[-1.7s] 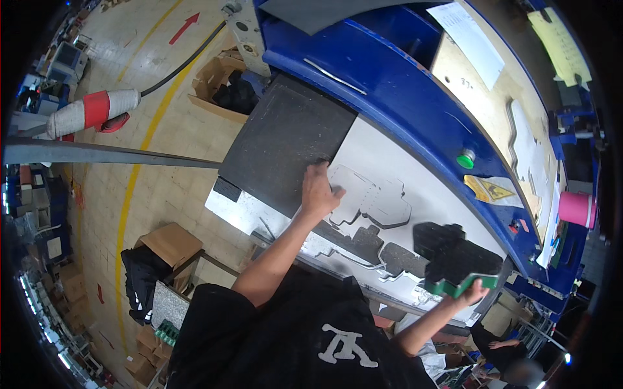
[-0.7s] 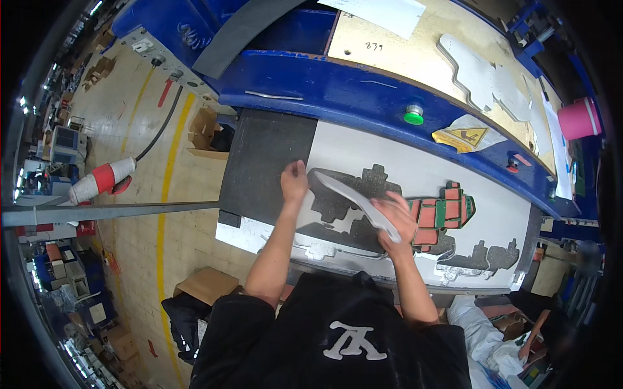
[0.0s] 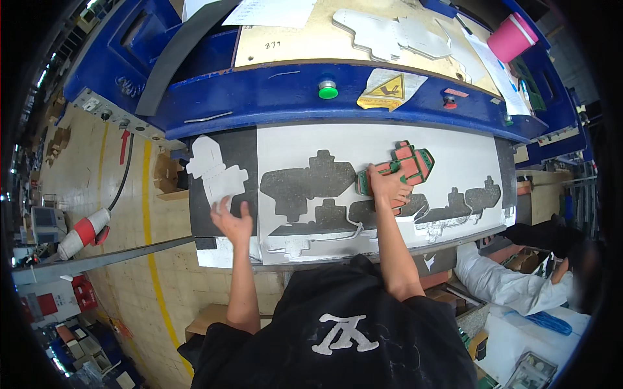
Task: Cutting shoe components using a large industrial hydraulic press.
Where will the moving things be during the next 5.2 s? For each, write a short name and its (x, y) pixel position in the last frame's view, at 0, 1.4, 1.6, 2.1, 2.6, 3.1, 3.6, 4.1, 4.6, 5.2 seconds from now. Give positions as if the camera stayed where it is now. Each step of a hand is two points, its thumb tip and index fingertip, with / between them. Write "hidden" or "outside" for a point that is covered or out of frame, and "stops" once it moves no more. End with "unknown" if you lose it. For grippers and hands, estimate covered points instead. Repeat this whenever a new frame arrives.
left hand: (244, 205)/(226, 196) (377, 200)/(343, 163) (378, 197)/(343, 164) (379, 198)/(349, 169) (376, 201)/(350, 171) (373, 200)/(348, 168) (374, 197)/(352, 168) (376, 198)/(349, 168) (378, 198)/(351, 172) (380, 200)/(355, 175)
right hand: (371, 164)/(403, 171) (401, 184)/(418, 180) (403, 182)/(420, 179) (405, 183)/(423, 179) (400, 186)/(418, 182) (400, 182)/(419, 177) (400, 181)/(419, 177) (401, 181)/(420, 177) (404, 184)/(423, 178) (408, 185)/(426, 181)

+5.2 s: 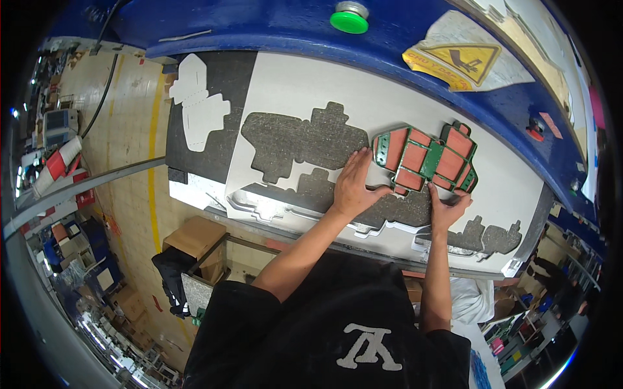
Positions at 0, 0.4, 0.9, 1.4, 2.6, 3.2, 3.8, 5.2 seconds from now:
green and red cutting die: (429, 159) (431, 156) (431, 158) (430, 157) (434, 172) hidden hidden (448, 174)
sliding press table with white sheet: (370, 167) (370, 167) (370, 167) (370, 167) (385, 154) (384, 156) (378, 150) (372, 160)
left hand: (389, 190)/(370, 149) (384, 184)/(364, 145) (382, 186)/(363, 147) (387, 188)/(369, 152) (309, 97)/(300, 89) (332, 212)/(322, 207) (332, 239)/(328, 227) (364, 160)/(350, 152)
right hand: (431, 185)/(454, 191) (429, 179)/(451, 184) (425, 181)/(448, 186) (430, 183)/(453, 187) (379, 253)/(380, 245) (380, 258)/(386, 247) (378, 250)/(386, 241) (408, 196)/(416, 159)

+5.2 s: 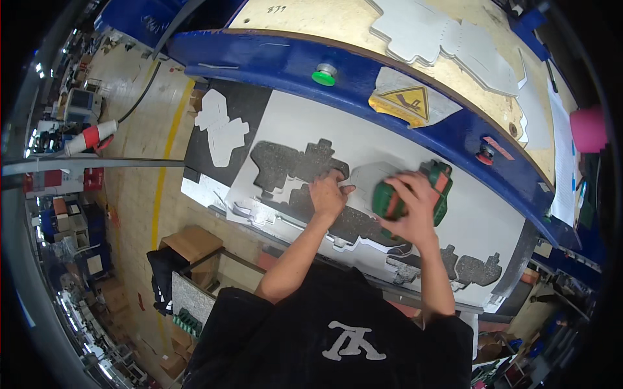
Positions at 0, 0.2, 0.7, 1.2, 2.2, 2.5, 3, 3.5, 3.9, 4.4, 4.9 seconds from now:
green and red cutting die: (414, 194) (450, 224) (447, 238) (438, 235) (451, 235) (456, 237) (463, 224) (465, 222) (472, 212) (470, 215) (468, 216)
white die-cut piece: (368, 183) (368, 183) (381, 189) (386, 175) (360, 206) (260, 164) (249, 160) stops
left hand: (352, 187)/(341, 179) (353, 185)/(346, 174) (367, 166)/(360, 174) (362, 174)/(349, 175) (320, 174)/(324, 178) (221, 168)/(214, 164) (303, 184)/(289, 165) (438, 249)/(442, 195) (440, 230)/(442, 187) (436, 229)/(440, 188) (432, 228)/(439, 187)
right hand: (383, 217)/(389, 183) (447, 244)/(486, 212) (419, 251)/(421, 221) (398, 192)/(403, 174) (407, 239)/(442, 240) (437, 226)/(464, 248) (456, 261)/(476, 240) (465, 242)/(476, 240) (470, 231)/(483, 233) (472, 238)/(484, 238) (469, 240)/(480, 239)

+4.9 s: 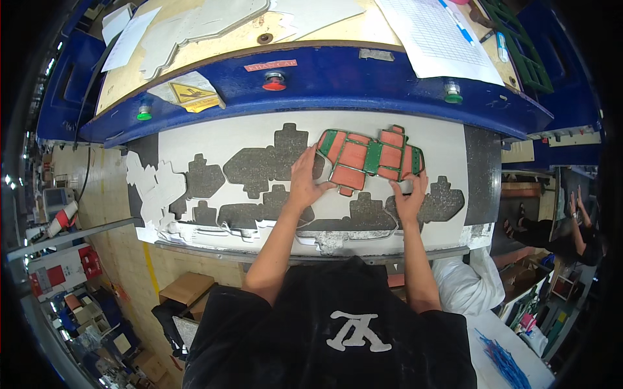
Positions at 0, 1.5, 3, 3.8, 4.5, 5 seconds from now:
left hand: (334, 187)/(315, 144) (347, 194)/(327, 165) (358, 196)/(312, 158) (353, 196)/(316, 152) (355, 197)/(324, 152) (349, 187)/(320, 154)
right hand: (392, 182)/(406, 175) (390, 171)/(410, 146) (396, 179)/(418, 161) (404, 195)/(417, 192) (413, 194)/(423, 191) (407, 196)/(419, 194)

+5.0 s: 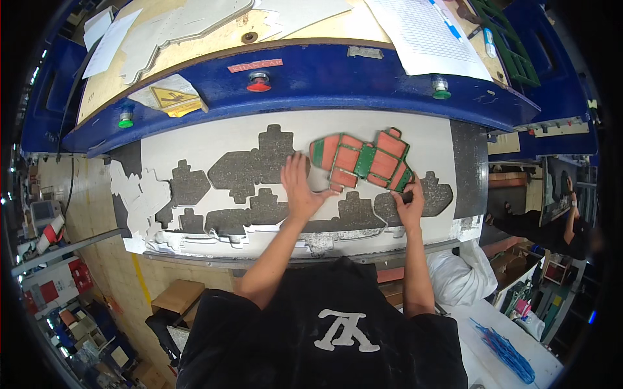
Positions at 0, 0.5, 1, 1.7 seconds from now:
green and red cutting die: (364, 160) (352, 163) (357, 156) (359, 160)
left hand: (335, 186)/(303, 154) (337, 206)/(306, 172) (324, 196)/(304, 169) (333, 199)/(311, 170)
right hand: (394, 191)/(405, 189) (382, 194)/(398, 176) (375, 178)/(393, 162) (380, 186)/(393, 180)

